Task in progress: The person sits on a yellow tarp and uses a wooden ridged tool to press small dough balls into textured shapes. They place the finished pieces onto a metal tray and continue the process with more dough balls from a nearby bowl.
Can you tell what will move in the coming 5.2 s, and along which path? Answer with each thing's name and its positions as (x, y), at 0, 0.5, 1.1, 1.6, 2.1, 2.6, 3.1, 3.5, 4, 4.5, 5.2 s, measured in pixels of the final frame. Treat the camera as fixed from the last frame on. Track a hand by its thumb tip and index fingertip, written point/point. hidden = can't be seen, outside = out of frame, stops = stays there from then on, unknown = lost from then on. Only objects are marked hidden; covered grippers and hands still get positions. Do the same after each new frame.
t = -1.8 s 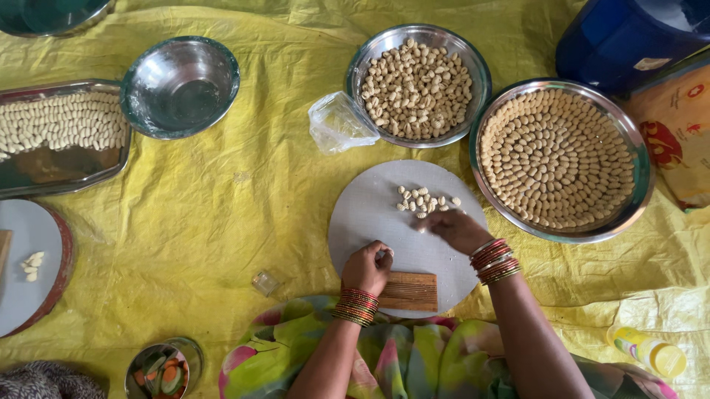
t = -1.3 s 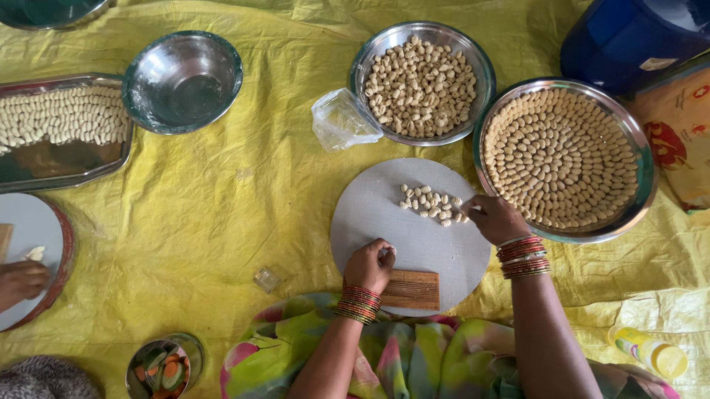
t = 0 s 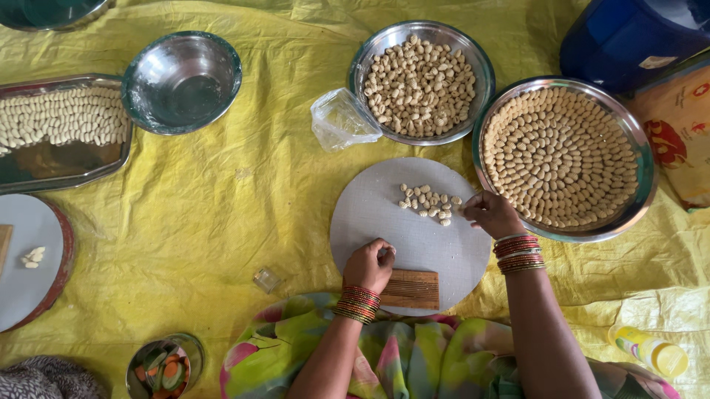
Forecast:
ridged wooden paddle: (408, 288) (408, 288) (408, 288) (408, 288) (408, 288) (408, 288) (408, 288) (408, 288) (413, 288) (410, 283) (415, 304)
left hand: (393, 251)/(389, 251) (392, 251)/(390, 251) (393, 251)/(390, 251) (393, 251)/(389, 250) (393, 251)/(390, 250) (393, 250)/(389, 249) (383, 242)/(380, 242) (377, 245)/(376, 243) (387, 277)/(365, 253) (371, 284)/(370, 260) (405, 316)/(371, 305)
right hand: (463, 210)/(466, 210) (462, 203)/(464, 200) (438, 204)/(437, 203) (428, 215)/(424, 207) (426, 218)/(420, 205) (462, 195)/(468, 197) (418, 268)/(429, 254) (397, 313)/(404, 312) (416, 336)/(412, 331) (432, 278)/(428, 277) (433, 271)/(435, 271)

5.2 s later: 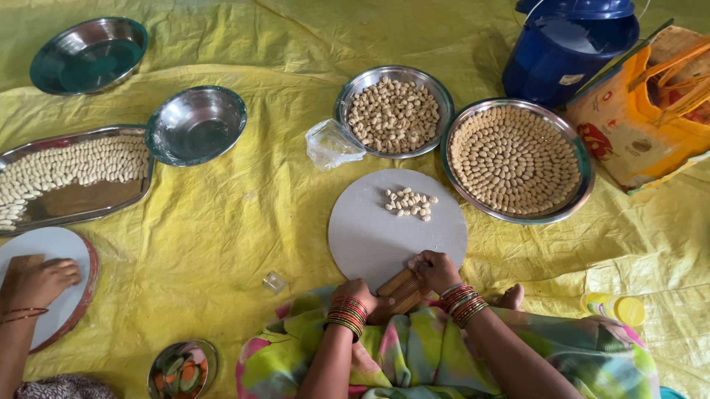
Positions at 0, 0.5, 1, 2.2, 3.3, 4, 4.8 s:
ridged wooden paddle: (402, 293) (397, 265) (398, 253) (395, 254) (393, 259) (400, 257) (392, 257)
small dough ball: (413, 263) (408, 261) (399, 255) (409, 259) (418, 258) (425, 226) (425, 226)
left hand: (393, 302)/(364, 299) (378, 255)/(368, 262) (382, 240)/(370, 253) (375, 240)/(365, 258) (364, 246)/(346, 259) (384, 254)/(390, 242) (356, 245)/(344, 245)
right hand: (414, 265)/(416, 266) (410, 263)/(407, 264) (400, 258)/(402, 259) (416, 259)/(416, 260) (416, 262)/(424, 259) (421, 249)/(419, 244) (401, 256)/(404, 254)

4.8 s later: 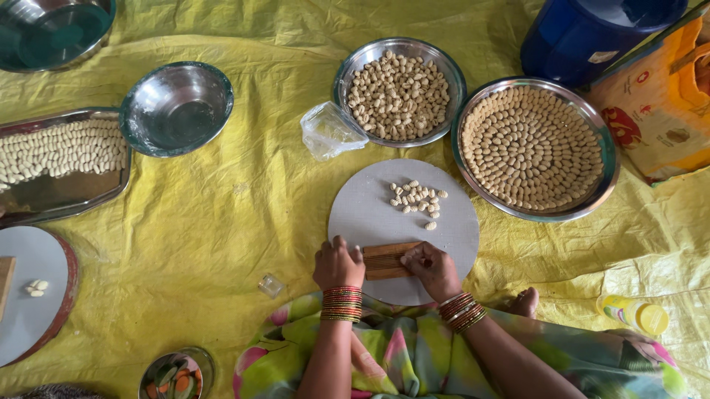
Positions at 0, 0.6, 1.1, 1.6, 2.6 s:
small dough ball: (406, 259) (420, 253) (421, 249) (413, 254) (405, 255)
left hand: (354, 246)/(340, 245) (356, 234)/(344, 238) (367, 235)/(353, 260) (374, 239)/(363, 260) (371, 237)/(362, 260)
right hand: (404, 259)/(407, 256) (424, 243)/(418, 247) (425, 242)/(419, 249) (414, 249)/(411, 255) (408, 254)/(408, 251)

